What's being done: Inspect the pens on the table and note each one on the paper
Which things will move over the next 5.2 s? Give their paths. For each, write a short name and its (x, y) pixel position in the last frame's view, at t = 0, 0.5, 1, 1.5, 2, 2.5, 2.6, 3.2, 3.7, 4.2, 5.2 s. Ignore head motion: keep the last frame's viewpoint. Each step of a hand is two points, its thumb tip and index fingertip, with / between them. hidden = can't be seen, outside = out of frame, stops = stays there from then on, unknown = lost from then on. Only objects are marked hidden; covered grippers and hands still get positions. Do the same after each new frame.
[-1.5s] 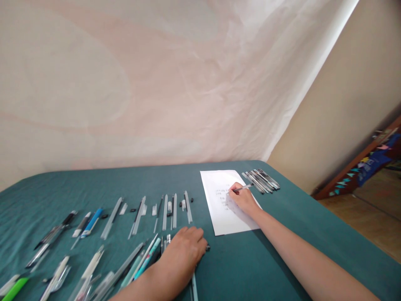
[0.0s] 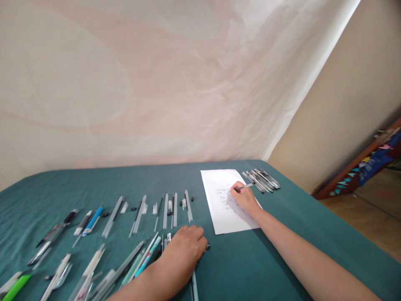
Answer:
clear pen with black grip: (242, 187) (242, 187) (243, 188) (244, 187) (244, 187) (244, 187) (244, 187) (242, 186) (242, 213) (231, 222) (212, 231)
pen cap with black clip: (208, 246) (208, 246) (208, 246) (208, 246) (208, 246) (208, 246) (208, 246) (207, 233) (197, 213) (204, 225) hidden
left hand: (200, 247)/(204, 251) (200, 247)/(204, 252) (199, 247)/(204, 252) (200, 247)/(204, 253) (200, 247)/(203, 252) (200, 248)/(204, 252) (200, 248)/(204, 252) (207, 231)/(208, 231) (195, 214)/(192, 217) (206, 227)/(200, 224) (205, 233)/(209, 235)
right hand: (233, 191)/(232, 193) (233, 191)/(232, 193) (234, 190)/(233, 193) (235, 191)/(234, 194) (235, 190)/(234, 193) (235, 190)/(234, 193) (236, 190)/(235, 194) (234, 185)/(232, 186) (232, 209)/(230, 210) (222, 223)/(223, 223) (221, 232)/(217, 231)

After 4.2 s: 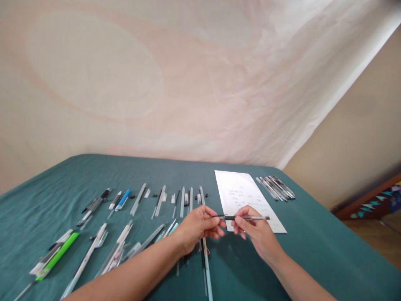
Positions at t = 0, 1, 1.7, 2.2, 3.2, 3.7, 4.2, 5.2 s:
clear pen with black grip: (247, 218) (227, 224) (243, 205) (283, 188) hidden hidden hidden hidden
pen cap with black clip: (219, 217) hidden (223, 198) hidden hidden hidden hidden hidden
translucent grey pen barrel: (202, 198) (202, 198) (202, 198) (202, 198) (202, 198) (208, 198) (211, 205) (181, 182)
left hand: (223, 219)/(216, 216) (221, 224)/(224, 228) (215, 220)/(215, 202) (217, 239)/(224, 245) (226, 256)/(231, 254) (224, 251)/(230, 250) (215, 206)/(214, 207) (183, 181)/(182, 182)
right hand: (238, 219)/(238, 219) (236, 226)/(231, 226) (252, 208)/(249, 209) (269, 188)/(270, 190) (201, 204)/(205, 198) (210, 205)/(212, 206) (213, 222)/(212, 226) (220, 211)/(216, 214)

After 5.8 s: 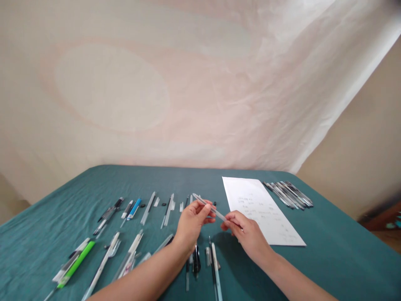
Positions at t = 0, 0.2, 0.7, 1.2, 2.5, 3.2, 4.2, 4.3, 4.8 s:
translucent grey pen barrel: (210, 207) (210, 208) (188, 192) (188, 195) (203, 202) (203, 203) stops
thin black ink refill: (228, 222) (229, 224) (210, 201) (207, 198) hidden hidden hidden hidden hidden
small black pen end plug: (215, 203) (215, 203) (215, 203) hidden (224, 207) (227, 204) (223, 209) stops
left hand: (212, 205)/(211, 204) (213, 205)/(212, 206) (188, 192)/(188, 192) (187, 193)/(188, 193) (203, 202)/(203, 201) (204, 203)/(204, 202) (205, 203)/(203, 203) (205, 203)/(204, 203) (206, 204)/(206, 206)
right hand: (227, 220)/(224, 224) (226, 225)/(227, 232) (226, 212)/(223, 213) (218, 206)/(215, 206) (226, 210)/(225, 204) (232, 205)/(224, 205) (225, 211)/(224, 210) stops

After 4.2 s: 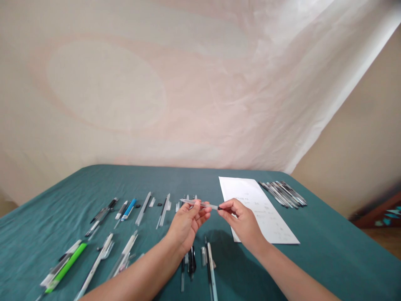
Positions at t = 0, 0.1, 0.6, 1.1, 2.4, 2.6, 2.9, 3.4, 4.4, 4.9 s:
right hand: (221, 211)/(221, 209) (221, 212)/(220, 209) (222, 211)/(222, 211) (223, 211)/(223, 218) (222, 213)/(221, 212) (221, 213)/(221, 214) stops

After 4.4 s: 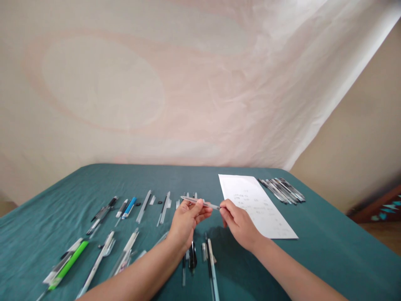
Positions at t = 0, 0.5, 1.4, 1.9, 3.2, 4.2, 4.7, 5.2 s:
translucent grey pen barrel: (200, 202) (201, 202) (203, 200) (204, 200) (254, 185) (263, 186) (254, 194) (247, 196)
small black pen end plug: (220, 207) (220, 208) (222, 207) (224, 206) (258, 196) (281, 190) (271, 191) (263, 194)
white sheet of paper with notes: (251, 204) (251, 204) (251, 204) (251, 204) (251, 204) (257, 228) (256, 233) (254, 233)
left hand: (204, 200)/(202, 202) (202, 199)/(202, 202) (196, 197)/(198, 197) (198, 195)/(199, 197) (242, 258)/(246, 247) outside/(259, 287) outside/(256, 298) unknown
right hand: (222, 210)/(221, 214) (223, 211)/(221, 213) (224, 209)/(223, 214) (226, 209)/(225, 213) (249, 186)/(243, 180) (256, 181)/(251, 182) (244, 191)/(244, 195) (235, 196)/(234, 197)

